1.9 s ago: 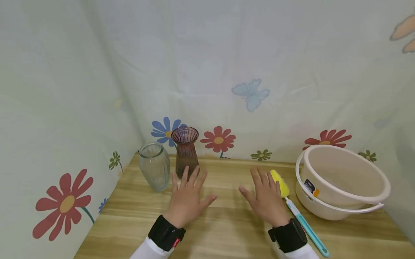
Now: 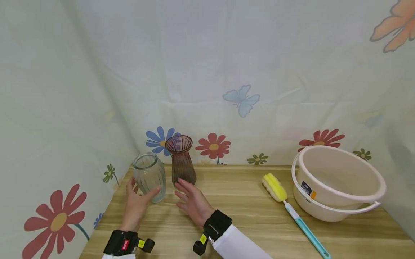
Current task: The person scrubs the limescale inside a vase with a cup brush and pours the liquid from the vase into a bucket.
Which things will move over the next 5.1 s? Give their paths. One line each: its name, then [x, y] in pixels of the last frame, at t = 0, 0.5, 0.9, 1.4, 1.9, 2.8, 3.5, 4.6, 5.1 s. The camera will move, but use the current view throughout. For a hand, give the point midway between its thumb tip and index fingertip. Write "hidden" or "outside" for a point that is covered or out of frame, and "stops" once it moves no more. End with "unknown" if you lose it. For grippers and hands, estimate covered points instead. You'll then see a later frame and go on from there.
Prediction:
clear ribbed glass vase: [150, 178] [150, 178] [149, 177] [152, 181] [167, 186] [196, 193] [219, 201] [232, 207] [232, 207]
left hand: [150, 179] [152, 172] [154, 172] [157, 176] [173, 181] [200, 188] [223, 194] [234, 201] [234, 203]
right hand: [184, 179] [173, 178] [171, 178] [175, 180] [189, 180] unknown

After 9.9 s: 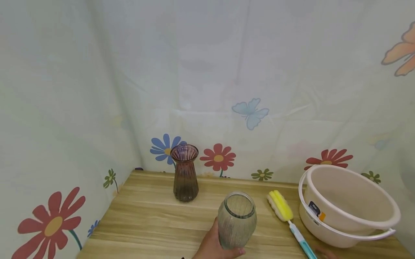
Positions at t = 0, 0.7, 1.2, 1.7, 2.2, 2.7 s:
yellow sponge cup brush with teal handle: [298, 235] [300, 225] [295, 212] [290, 203] [288, 197] [291, 197]

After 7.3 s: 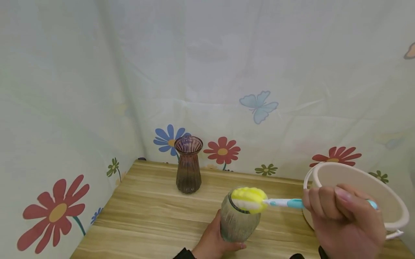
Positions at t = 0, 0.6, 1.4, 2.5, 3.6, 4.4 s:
yellow sponge cup brush with teal handle: [292, 204] [274, 196] [257, 200] [248, 203] [248, 199] [257, 195]
right hand: [343, 199] [312, 183] [279, 183] [256, 185] [257, 178] [281, 181]

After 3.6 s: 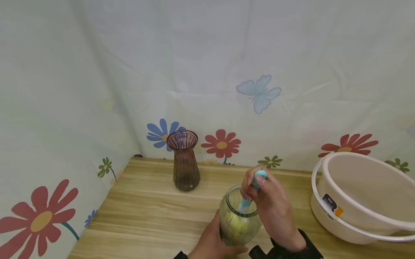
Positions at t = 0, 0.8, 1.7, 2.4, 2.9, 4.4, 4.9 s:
yellow sponge cup brush with teal handle: [245, 204] [255, 201] [265, 201] [253, 201] [249, 203] [247, 206] [256, 198]
right hand: [255, 178] [283, 184] [319, 191] [287, 177] [273, 177] [257, 176] [278, 169]

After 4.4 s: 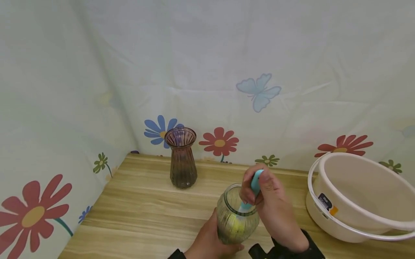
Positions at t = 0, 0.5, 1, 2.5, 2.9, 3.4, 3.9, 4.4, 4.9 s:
yellow sponge cup brush with teal handle: [246, 204] [254, 196] [258, 198] [245, 198] [243, 202] [239, 205] [234, 204] [241, 204] [257, 200]
right hand: [256, 174] [278, 168] [288, 170] [262, 167] [256, 172] [243, 176] [230, 173] [243, 178] [283, 177]

